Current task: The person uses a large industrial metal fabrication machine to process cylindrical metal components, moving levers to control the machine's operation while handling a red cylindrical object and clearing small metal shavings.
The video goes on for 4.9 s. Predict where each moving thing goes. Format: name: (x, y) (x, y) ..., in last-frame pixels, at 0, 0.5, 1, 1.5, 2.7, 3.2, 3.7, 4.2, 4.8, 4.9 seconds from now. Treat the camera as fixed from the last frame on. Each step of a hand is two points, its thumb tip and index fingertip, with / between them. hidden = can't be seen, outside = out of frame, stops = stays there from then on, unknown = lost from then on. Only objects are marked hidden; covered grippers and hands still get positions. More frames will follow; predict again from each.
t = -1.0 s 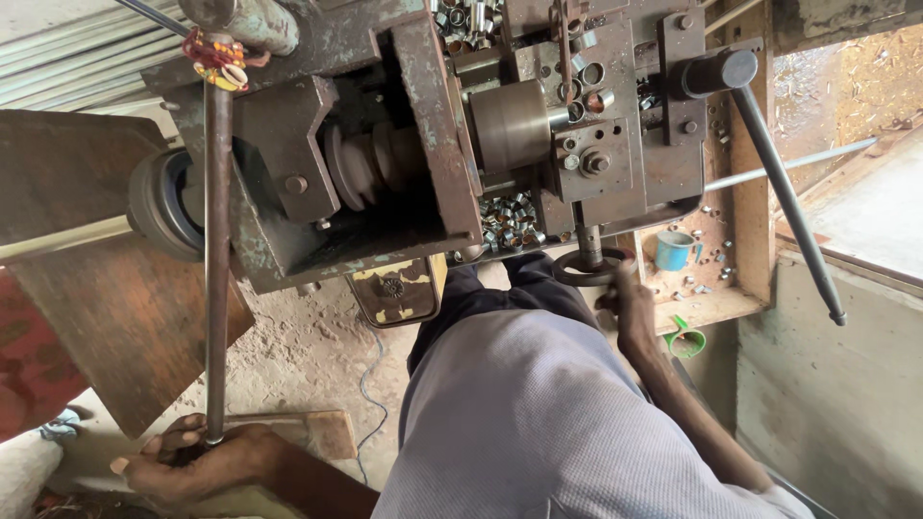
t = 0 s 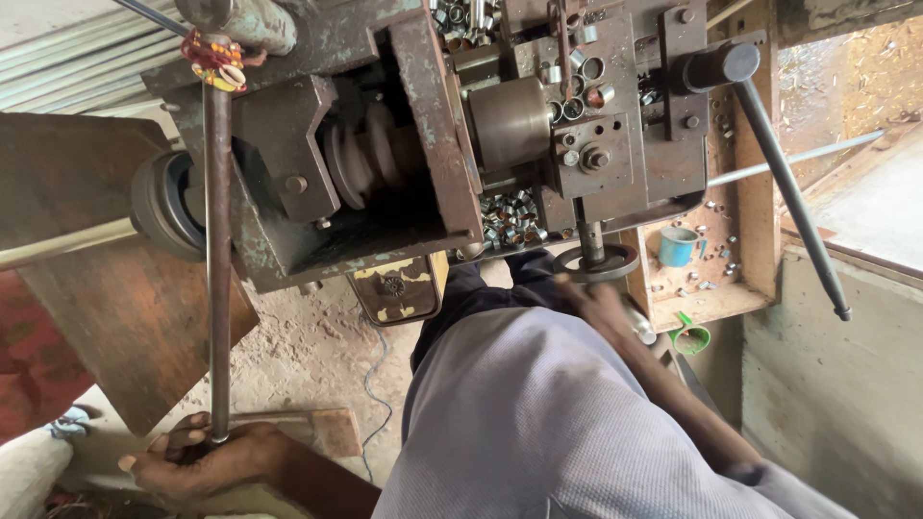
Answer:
left hand: (123, 468)/(174, 445) (132, 467)/(168, 442) (150, 474)/(195, 452) (119, 471)/(166, 447) (125, 475)/(167, 448) (126, 469)/(166, 447) (172, 478)/(174, 446) (129, 479)/(162, 448) stops
right hand: (575, 273)/(577, 275) (560, 294)/(552, 293) (551, 283)/(549, 276) (618, 278)/(603, 275) (661, 242)/(625, 277) (627, 275)/(617, 271) (583, 265)/(584, 262) (569, 280)/(568, 273) (662, 244)/(618, 274) (661, 244)/(619, 275)

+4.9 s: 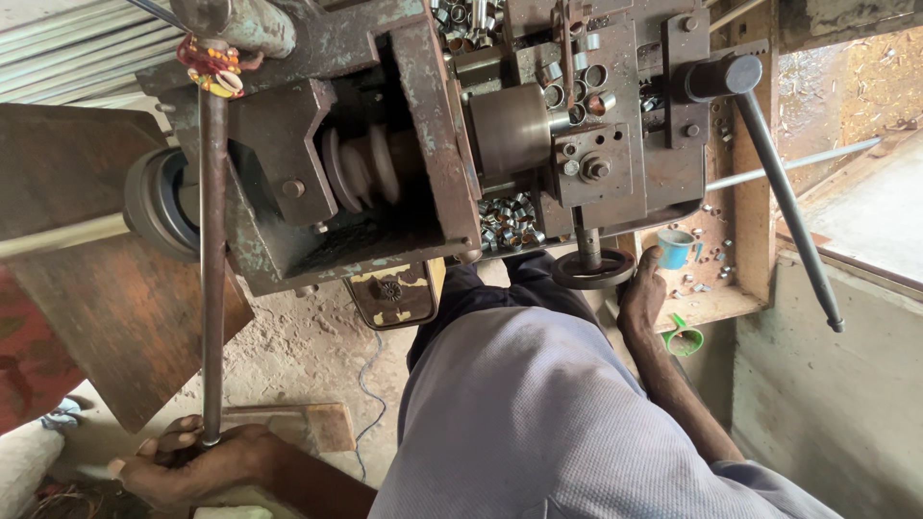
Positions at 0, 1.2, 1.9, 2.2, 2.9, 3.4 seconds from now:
left hand: (124, 472)/(159, 447) (171, 459)/(144, 453) (123, 466)/(157, 449) (126, 467)/(159, 447) (123, 482)/(163, 447) (122, 470)/(164, 450)
right hand: (661, 249)/(618, 279) (597, 271)/(590, 259) (574, 301)/(565, 294) (649, 261)/(611, 267) (659, 247)/(621, 283) (611, 271)/(604, 268)

